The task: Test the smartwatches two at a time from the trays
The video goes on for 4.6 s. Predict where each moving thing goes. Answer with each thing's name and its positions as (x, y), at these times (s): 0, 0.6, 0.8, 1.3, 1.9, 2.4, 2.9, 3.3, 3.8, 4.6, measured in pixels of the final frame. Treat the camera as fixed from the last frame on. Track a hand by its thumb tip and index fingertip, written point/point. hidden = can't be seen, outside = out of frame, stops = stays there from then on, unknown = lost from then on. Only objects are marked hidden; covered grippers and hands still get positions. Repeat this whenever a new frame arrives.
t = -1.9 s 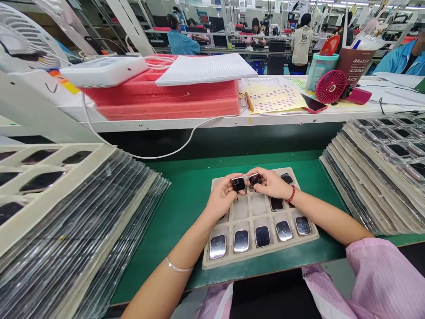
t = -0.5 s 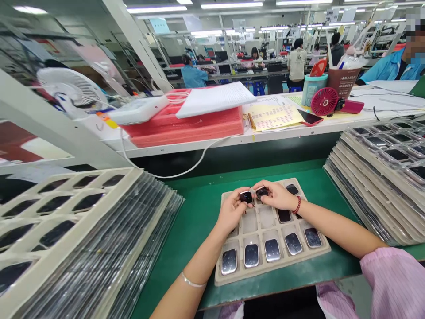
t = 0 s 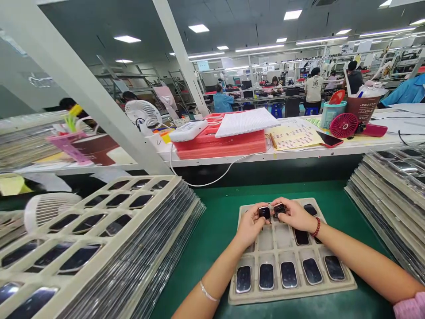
square black smartwatch: (264, 213) (264, 212) (264, 213) (264, 211) (263, 212) (263, 211) (265, 212) (264, 210) (264, 211) outside
square black smartwatch: (280, 209) (280, 209) (280, 210) (280, 208) (280, 209) (279, 209) (282, 207) (280, 207) (281, 208) (281, 199)
left hand: (267, 219)/(269, 207) (267, 219)/(269, 206) (267, 219)/(269, 207) (268, 219)/(269, 205) (267, 212)/(268, 205) (267, 214)/(268, 206) (267, 216)/(269, 203) (266, 219)/(267, 201) (266, 220)/(267, 201) outside
right hand: (279, 217)/(271, 208) (279, 216)/(270, 208) (279, 216)/(270, 208) (279, 216)/(270, 207) (279, 213)/(271, 205) (280, 215)/(271, 208) (280, 214)/(273, 206) (282, 215)/(272, 205) (282, 215)/(273, 207) (285, 195)/(277, 190)

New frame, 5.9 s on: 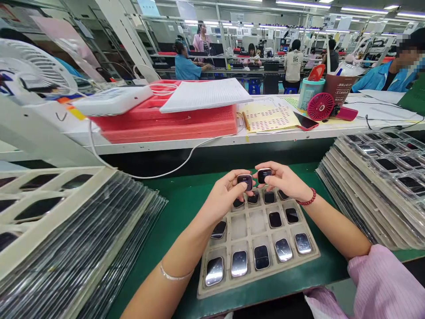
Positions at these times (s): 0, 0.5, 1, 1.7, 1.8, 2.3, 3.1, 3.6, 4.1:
square black smartwatch: (244, 183) (238, 184) (229, 186) (239, 183) (240, 184) (242, 179) (245, 186) stops
square black smartwatch: (264, 175) (269, 173) (275, 170) (265, 177) (265, 177) (264, 172) (262, 180) stops

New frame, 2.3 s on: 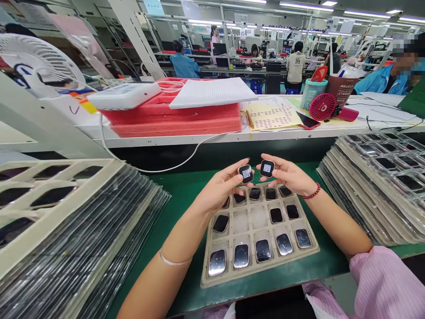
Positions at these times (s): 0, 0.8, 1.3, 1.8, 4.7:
square black smartwatch: (267, 168) (265, 176) (265, 177) (263, 178) (260, 218)
left hand: (248, 175)/(248, 159) (251, 182)/(251, 167) (251, 183)/(250, 169) (254, 184)/(252, 173) (265, 206)/(264, 209)
right hand: (269, 174)/(260, 156) (268, 182)/(257, 169) (267, 183)/(256, 170) (265, 184)/(255, 173) (290, 200)/(287, 199)

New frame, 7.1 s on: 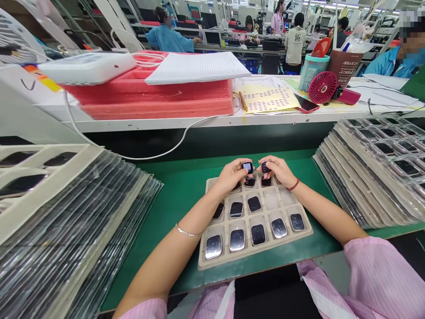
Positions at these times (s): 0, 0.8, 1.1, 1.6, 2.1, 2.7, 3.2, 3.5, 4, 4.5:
square black smartwatch: (247, 167) (240, 174) (241, 174) (240, 175) (239, 171) (240, 175) (239, 165) (240, 168) (243, 168) (244, 167)
right hand: (263, 164)/(259, 163) (263, 169)/(261, 164) (263, 170)/(262, 164) (262, 171)/(261, 166) (263, 173)/(262, 162) (264, 172)/(261, 162) (264, 173)/(257, 160) (262, 172)/(256, 161) (261, 169)/(257, 163) (261, 168)/(257, 160)

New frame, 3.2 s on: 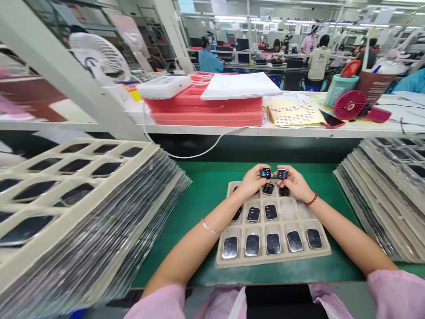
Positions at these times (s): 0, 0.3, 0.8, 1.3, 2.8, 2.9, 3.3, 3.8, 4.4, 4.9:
right hand: (283, 183)/(278, 169) (282, 181)/(277, 171) (281, 179)/(277, 173) (281, 178)/(278, 170) (273, 175)/(272, 164) (273, 176)/(272, 166) (280, 178)/(276, 168) (282, 181)/(276, 167) (282, 177)/(277, 168) (286, 172)/(279, 171)

